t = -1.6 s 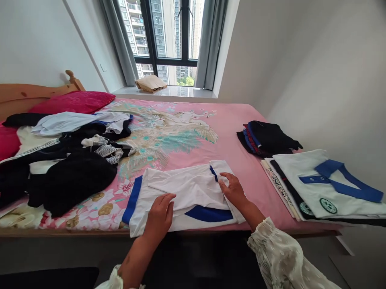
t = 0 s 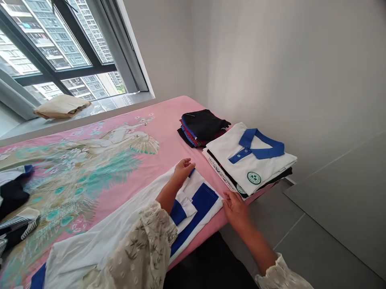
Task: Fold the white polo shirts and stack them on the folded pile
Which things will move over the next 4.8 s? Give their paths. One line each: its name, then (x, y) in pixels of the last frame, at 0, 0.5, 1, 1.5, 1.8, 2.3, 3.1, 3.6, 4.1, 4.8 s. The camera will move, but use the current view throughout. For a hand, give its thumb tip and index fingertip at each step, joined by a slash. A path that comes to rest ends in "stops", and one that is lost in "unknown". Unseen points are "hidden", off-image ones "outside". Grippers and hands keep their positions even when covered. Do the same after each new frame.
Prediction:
white long-sleeved polo shirt with blue trim: (148, 225) (145, 233) (147, 237) (142, 240) (140, 242) (151, 233) (145, 244) (138, 250) (138, 248) (134, 252)
left hand: (194, 163)/(189, 159) (116, 246)/(118, 237) (111, 256)/(116, 242) (141, 222)/(142, 221) (128, 217)/(133, 213) (80, 273)/(85, 258) outside outside outside outside
right hand: (224, 199)/(221, 194) (205, 194)/(195, 191) (205, 192)/(204, 189) (207, 191)/(205, 187) (209, 188)/(208, 184) (210, 192)/(211, 186) (211, 193)/(215, 194) (188, 203)/(189, 197) (85, 288)/(83, 285) (171, 221)/(169, 219)

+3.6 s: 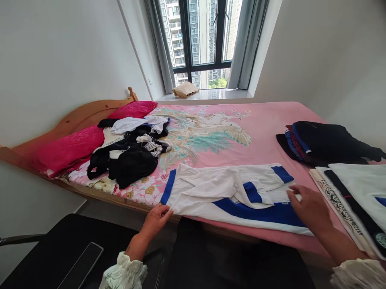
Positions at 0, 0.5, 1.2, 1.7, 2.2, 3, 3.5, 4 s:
left hand: (172, 211)/(171, 213) (172, 210)/(169, 216) (205, 213)/(209, 212) (226, 217)/(233, 214) (227, 220)/(234, 215) (226, 190)/(236, 193) (226, 189)/(230, 192) (224, 199)/(229, 201)
right hand: (287, 192)/(287, 190) (196, 187)/(193, 186) (262, 193)/(258, 192) (262, 185)/(257, 185) (266, 182)/(262, 180) (269, 160)/(262, 156) (308, 201)/(299, 196) (283, 208)/(277, 202)

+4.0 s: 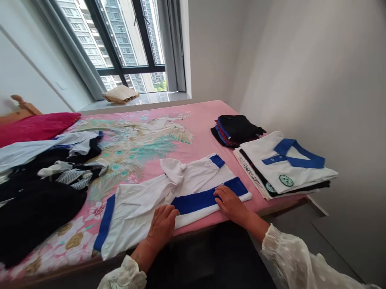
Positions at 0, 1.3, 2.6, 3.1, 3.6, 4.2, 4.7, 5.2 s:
white long-sleeved polo shirt with blue trim: (175, 199) (168, 204) (175, 201) (173, 200) (175, 199) (172, 200) (170, 200) (177, 201)
left hand: (170, 213)/(177, 213) (147, 238)/(157, 227) (157, 227)/(153, 211) (143, 204)/(147, 208) (141, 210)/(140, 207) (146, 220)/(147, 210) (147, 214)/(149, 203) (141, 217)/(148, 206)
right hand: (219, 197)/(215, 193) (170, 192)/(169, 190) (211, 167)/(209, 167) (219, 160)/(221, 163) (223, 171)/(225, 171) (228, 172)/(229, 172) (227, 172)/(229, 173) unknown

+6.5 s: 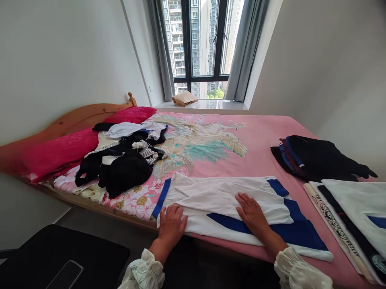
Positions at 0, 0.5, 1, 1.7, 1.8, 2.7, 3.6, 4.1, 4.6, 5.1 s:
white long-sleeved polo shirt with blue trim: (226, 207) (226, 208) (221, 202) (222, 198) (220, 198) (224, 196) (228, 191) (244, 191) (244, 193) (235, 194)
left hand: (184, 213)/(184, 208) (187, 200)/(185, 191) (208, 195)/(208, 184) (213, 198)/(211, 186) unknown
right hand: (238, 207)/(235, 197) (237, 207)/(235, 197) (237, 196)/(233, 187) (284, 183)/(286, 184) (285, 183)/(285, 184) (255, 184)/(255, 176) (316, 217)/(309, 210) (319, 215)/(314, 212) (320, 206)/(312, 209) (295, 190)/(295, 197)

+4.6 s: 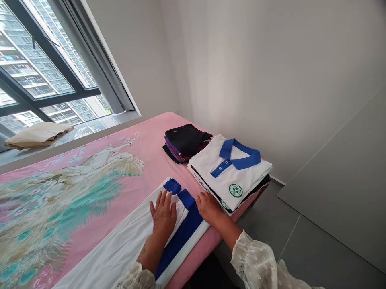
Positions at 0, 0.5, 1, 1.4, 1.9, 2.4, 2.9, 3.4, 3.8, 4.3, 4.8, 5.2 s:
white long-sleeved polo shirt with blue trim: (130, 257) (129, 261) (126, 263) outside outside outside outside outside outside outside outside outside
right hand: (197, 196)/(197, 200) (181, 194)/(187, 197) (176, 194)/(174, 192) (154, 217)/(154, 209) (159, 244)/(155, 230) (189, 286)/(175, 275) (174, 265)/(178, 270) (164, 276)/(172, 279) (166, 271)/(173, 275) (165, 272)/(171, 276) (168, 285)/(152, 280) outside

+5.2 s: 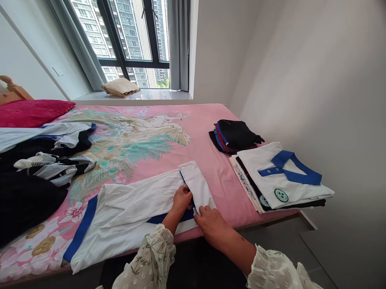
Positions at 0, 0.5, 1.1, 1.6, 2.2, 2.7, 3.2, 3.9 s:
white long-sleeved polo shirt with blue trim: (148, 213) (147, 211) (151, 213) (152, 211) (117, 222) (113, 227) (117, 228) (111, 236)
left hand: (193, 194)/(191, 189) (200, 193)/(201, 181) (202, 196)/(201, 184) (197, 200)/(196, 186) (80, 259)/(104, 238) (97, 259)/(102, 244) (94, 259)/(91, 245) (83, 278)/(86, 281)
right hand: (205, 224)/(199, 222) (205, 214)/(199, 213) (215, 202)/(214, 199) (203, 205)/(202, 200) (101, 260)/(112, 218) (129, 244)/(122, 234) (135, 263)/(122, 258) (107, 212)/(99, 208)

